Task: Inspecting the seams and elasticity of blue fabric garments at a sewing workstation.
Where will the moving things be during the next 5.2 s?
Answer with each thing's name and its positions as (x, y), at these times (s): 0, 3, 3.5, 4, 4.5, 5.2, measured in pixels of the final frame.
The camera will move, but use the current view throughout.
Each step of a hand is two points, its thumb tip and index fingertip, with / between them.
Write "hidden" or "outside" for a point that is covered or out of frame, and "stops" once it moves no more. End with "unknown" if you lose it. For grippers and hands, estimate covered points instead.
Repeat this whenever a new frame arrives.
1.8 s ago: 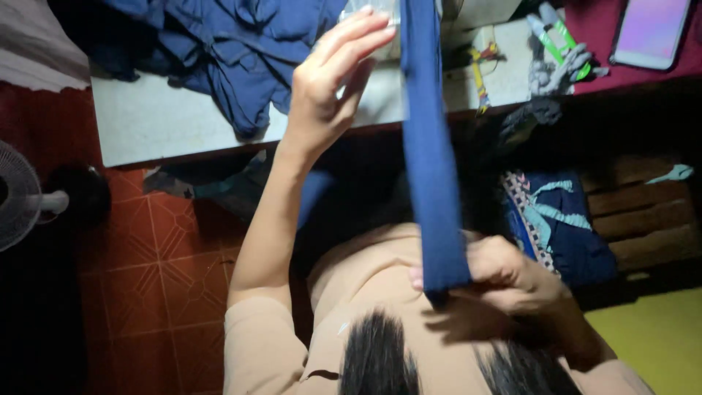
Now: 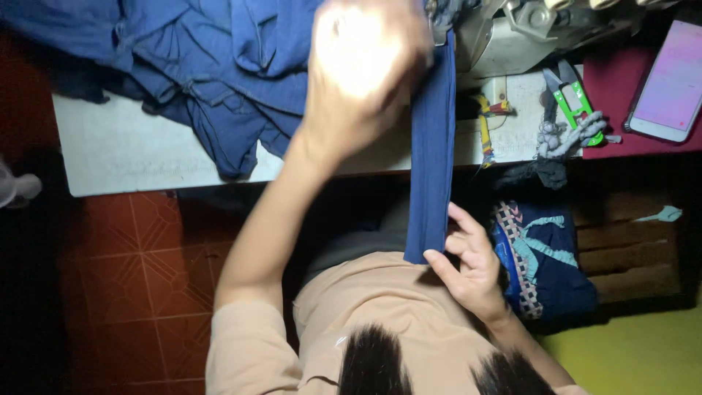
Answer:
blue garment with straps and smocked panel: (324, 206) (324, 206) (292, 223) (341, 209) (347, 214) (310, 218)
left hand: (410, 51)/(426, 43) (301, 207)/(292, 203) (337, 224)/(345, 218) (314, 219)/(328, 210) (328, 225)/(339, 221) (380, 232)/(369, 171)
right hand: (431, 254)/(431, 245) (551, 250)/(547, 241) (362, 209)/(354, 198) (437, 222)/(442, 213) (611, 256)/(607, 234) (394, 204)/(393, 194)

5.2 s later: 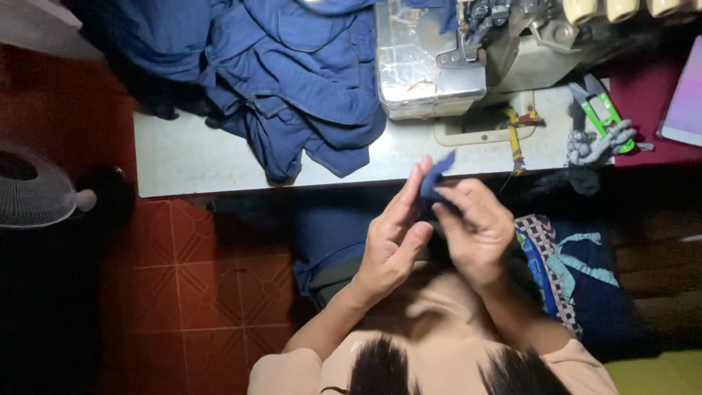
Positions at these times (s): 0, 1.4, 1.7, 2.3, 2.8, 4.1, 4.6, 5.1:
blue garment with straps and smocked panel: (349, 225) (350, 185) (338, 193) (375, 188) (449, 192) (467, 184) (461, 193) (464, 145)
left hand: (428, 222)/(418, 167) (301, 60)/(334, 37) (259, 53)/(266, 36) (312, 28)/(308, 9) (460, 56)/(450, 45) (465, 67)/(458, 30) unknown
right hand: (438, 200)/(438, 191) (376, 226)/(378, 220) (376, 211)/(371, 214) (419, 245)/(419, 209) (455, 274)/(475, 282) (462, 278)/(451, 279) (461, 228)/(455, 228) (460, 163)/(458, 169)

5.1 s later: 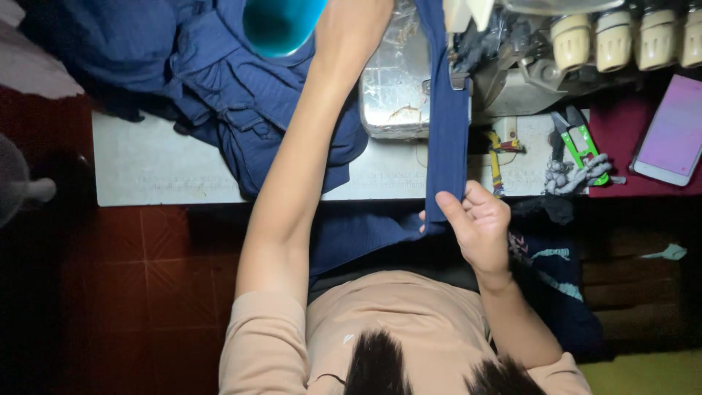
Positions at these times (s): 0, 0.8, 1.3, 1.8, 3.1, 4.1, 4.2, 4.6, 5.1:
blue garment with straps and smocked panel: (442, 181) (418, 230) (419, 237) (425, 214) (371, 104) (363, 106) (361, 101) (371, 126) (400, 101)
left hand: outside (384, 244)/(391, 243) (384, 255)/(390, 256) (379, 233)/(383, 227) unknown
right hand: (437, 196)/(435, 202) (445, 253)/(448, 246) (482, 266)/(484, 257) (476, 259)/(471, 250) (447, 129)/(431, 107) (468, 159)/(406, 168) (466, 159)/(410, 159) (402, 171)/(415, 145) (447, 232)/(445, 221)

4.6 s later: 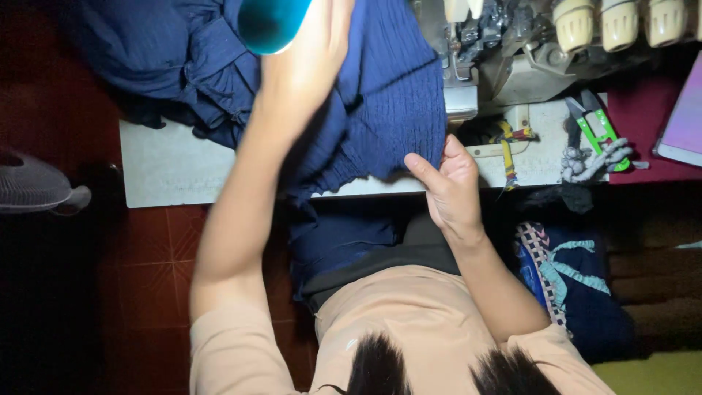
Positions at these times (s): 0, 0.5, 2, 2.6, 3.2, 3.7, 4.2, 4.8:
blue garment with straps and smocked panel: (378, 115) (412, 89) (360, 85) stops
long blue fabric tie: hidden hidden (615, 321) (609, 325) (543, 293) (362, 271) (440, 297) (326, 234)
green thread snips: (596, 128) (596, 128) (596, 128) (596, 128) (596, 128) (596, 128) (596, 128) (581, 120)
light blue cloth ribbon: (570, 269) (570, 269) (570, 269) (669, 294) (557, 275) stops
left hand: outside/(368, 3) (459, 68)/outside (453, 239)/(460, 239) (458, 244)/(463, 243) (521, 305)/(546, 271) (265, 277)/(280, 272) (413, 319)/(429, 271) (293, 250)/(299, 245)
right hand: (409, 158)/(421, 132) (460, 219)/(458, 208) (654, 307)/(666, 288) (648, 298)/(653, 306) (550, 318)/(544, 303) (514, 318)/(499, 292) (475, 360)/(454, 350) (585, 134)/(596, 113)

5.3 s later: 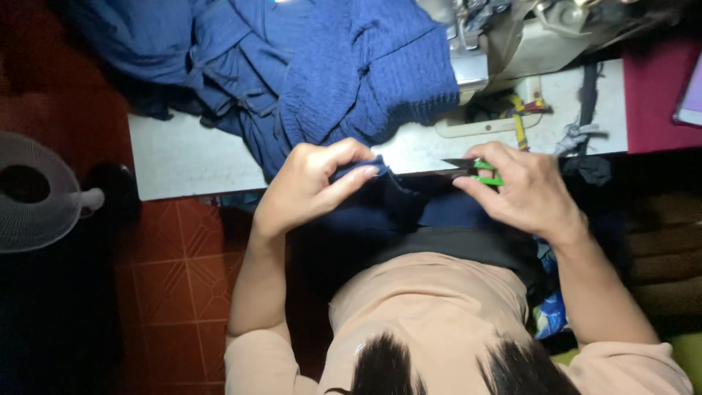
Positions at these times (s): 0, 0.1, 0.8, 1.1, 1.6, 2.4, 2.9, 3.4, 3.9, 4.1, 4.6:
blue garment with straps and smocked panel: (356, 77) (356, 77) (356, 77) (356, 77) (356, 77) (356, 77) (356, 77) (356, 77) (356, 77) (356, 77) (338, 66)
long blue fabric tie: (386, 187) (385, 178) (377, 146) (385, 152) (407, 162) (435, 191) (346, 107) (329, 100) (320, 98) (316, 97) (318, 106)
green thread snips: (477, 170) (479, 164) (591, 100) (602, 86) (611, 97) stops
left hand: (374, 173)/(374, 165) (381, 168)/(383, 159) (394, 138)/(390, 137) (390, 111)/(388, 110) (410, 114)/(400, 114) (373, 235)/(372, 231) (177, 77)/(154, 49) (424, 121)/(435, 105) (395, 117)/(426, 102) (391, 110)/(428, 96) (407, 73)/(422, 46)
right hand: (459, 184)/(469, 156) (460, 180)/(470, 157) (558, 99)/(584, 82) (594, 90)/(614, 68) (422, 167)/(422, 151) (488, 136)/(487, 121) (443, 107)/(444, 92) (447, 111)/(448, 103) (454, 95)/(439, 110) (445, 79)/(432, 102) (443, 24)/(449, 34)

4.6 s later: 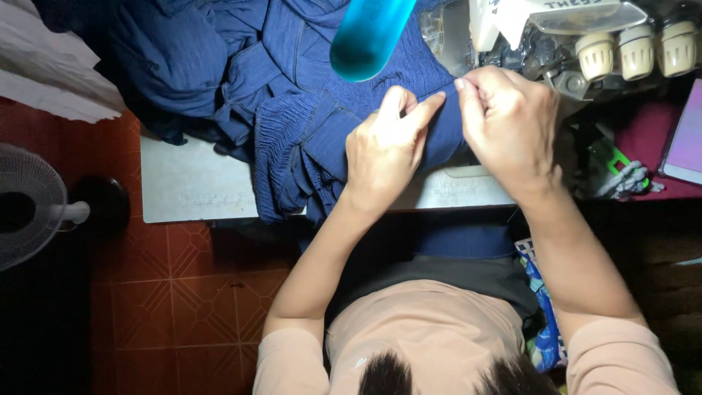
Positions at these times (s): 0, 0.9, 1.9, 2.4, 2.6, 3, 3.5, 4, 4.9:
blue garment with straps and smocked panel: (356, 104) (387, 116) (374, 107) (389, 109) (392, 107) (402, 106) (404, 97) (406, 107) (395, 105)
long blue fabric tie: (340, 143) (420, 144) (444, 133) (479, 151) (477, 148) (469, 161) (430, 143) (436, 146) (453, 138)
left hand: (425, 118)/(441, 96) (428, 65)/(436, 27) (437, 106)/(449, 85) (467, 138)/(483, 109) (464, 125)/(486, 97) (461, 143)/(491, 106) (456, 187)/(471, 180) (482, 193)/(481, 188) (489, 157)/(482, 146)
right hand: (461, 79)/(466, 87) (474, 120)/(450, 89) (466, 116)/(470, 90) (481, 172)/(490, 162) (464, 180)/(466, 164) (466, 189)/(463, 170) (470, 195)/(472, 181) (467, 205)/(467, 185) (476, 192)/(479, 207)

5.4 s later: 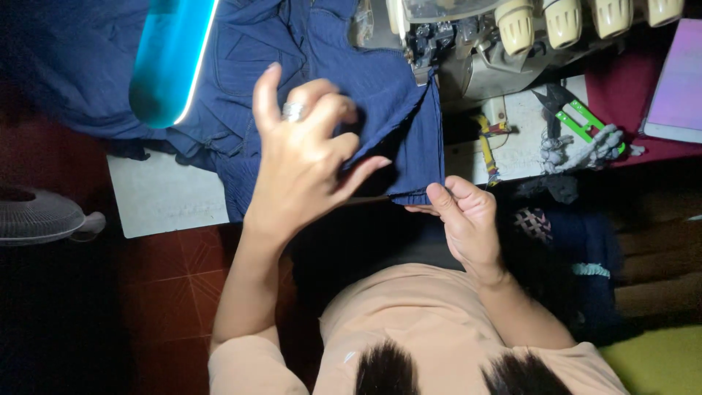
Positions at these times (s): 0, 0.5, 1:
blue garment with straps and smocked panel: (356, 99) (350, 119) (352, 128)
left hand: (387, 156)/(351, 148) (409, 186)/(421, 181) (427, 204)/(430, 199)
right hand: (431, 187)/(424, 200) (434, 191)/(427, 184) (440, 185)/(429, 189)

